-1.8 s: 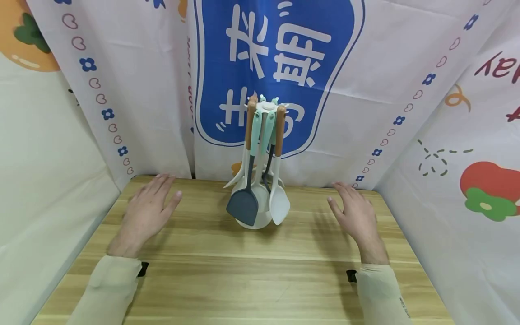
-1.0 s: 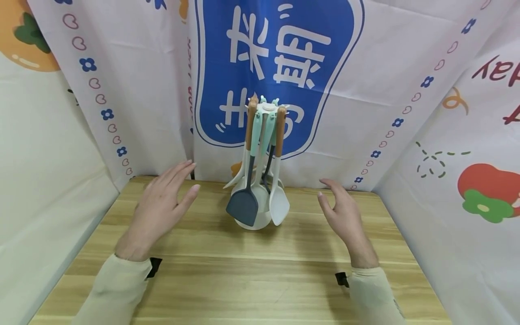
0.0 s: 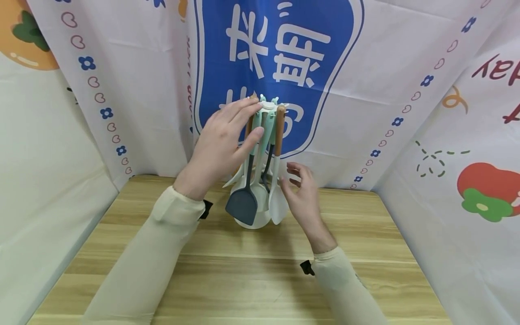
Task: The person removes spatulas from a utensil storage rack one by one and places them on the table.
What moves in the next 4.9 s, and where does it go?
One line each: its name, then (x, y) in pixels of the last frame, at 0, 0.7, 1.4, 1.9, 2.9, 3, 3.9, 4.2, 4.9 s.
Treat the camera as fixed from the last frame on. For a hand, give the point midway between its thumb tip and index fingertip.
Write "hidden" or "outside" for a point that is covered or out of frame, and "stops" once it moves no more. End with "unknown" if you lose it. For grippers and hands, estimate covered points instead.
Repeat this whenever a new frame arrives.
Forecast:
white spatula with wooden handle: (276, 167) (277, 166) (275, 167) (281, 167) (290, 184) (290, 186) (288, 204) (287, 212) (285, 224)
left hand: (256, 118) (267, 113) (264, 116) stops
right hand: (277, 171) (271, 171) (268, 173) (272, 173) (283, 187) (283, 188) (282, 203) (281, 209) (278, 218)

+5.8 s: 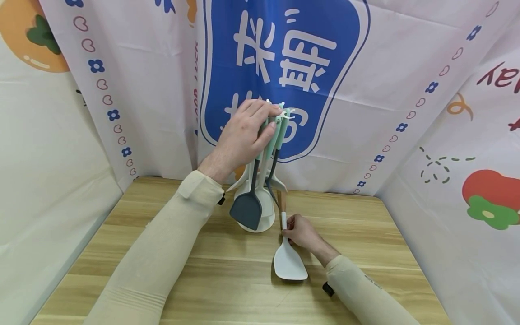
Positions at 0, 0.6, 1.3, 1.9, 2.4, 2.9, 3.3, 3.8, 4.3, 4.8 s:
off-white spatula with mint handle: (263, 168) (263, 168) (263, 168) (263, 168) (263, 168) (264, 169) (267, 170) (270, 170) (275, 171) (278, 173)
right hand: (277, 229) (278, 226) (281, 193) (276, 180) (264, 174) (257, 174) (259, 175) (263, 175) (267, 176) (271, 178)

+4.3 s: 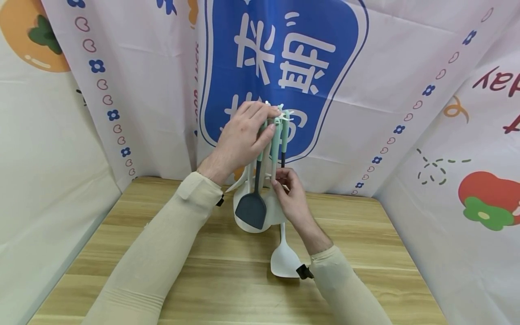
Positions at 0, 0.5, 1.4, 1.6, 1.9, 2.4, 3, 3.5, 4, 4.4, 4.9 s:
off-white spatula with mint handle: (274, 172) (278, 173) (284, 178) (284, 178) (285, 179) (286, 180) (288, 182) (288, 184) (287, 182) (294, 181) (302, 190)
right hand: (266, 176) (271, 179) (277, 182) (278, 183) (278, 183) (279, 184) (280, 186) (281, 188) (280, 187) (287, 187) (295, 192)

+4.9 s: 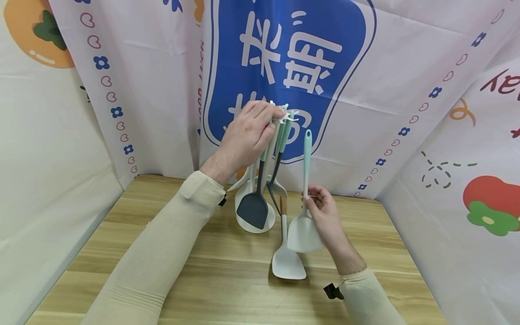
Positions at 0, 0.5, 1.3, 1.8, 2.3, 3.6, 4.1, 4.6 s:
off-white spatula with mint handle: (306, 190) (313, 201) (312, 217) (311, 224) (310, 226) (307, 230) stops
right hand: (299, 193) (305, 200) (307, 213) (306, 220) (304, 224) (301, 229) stops

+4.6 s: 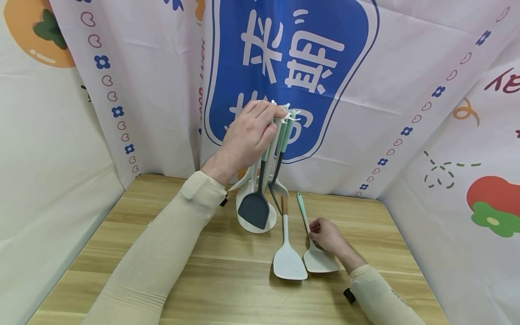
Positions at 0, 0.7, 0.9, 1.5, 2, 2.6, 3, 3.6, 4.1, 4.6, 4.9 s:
dark gray spatula with mint handle: (279, 164) (279, 164) (279, 164) (279, 164) (279, 164) (279, 164) (279, 165) (281, 166) (286, 167) (290, 166) (292, 166)
right hand: (302, 231) (295, 207) (293, 201) (288, 189) (283, 179) (276, 171) (272, 170) (272, 173) (276, 174) (281, 174) (283, 174)

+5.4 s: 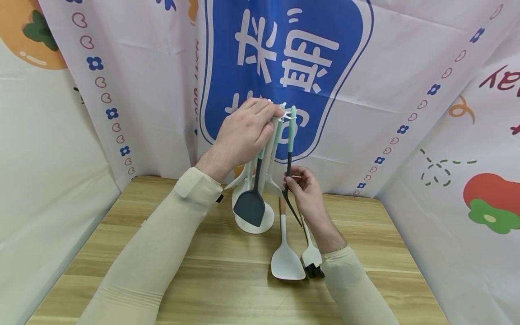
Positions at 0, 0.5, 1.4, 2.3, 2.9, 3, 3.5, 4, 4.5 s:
dark gray spatula with mint handle: (289, 166) (291, 167) (302, 171) (318, 178) (331, 190) (331, 192) (335, 201) (336, 212) (335, 219)
right hand: (281, 174) (283, 175) (293, 177) (310, 184) (322, 192) (324, 194) (327, 202) (328, 211) (326, 218)

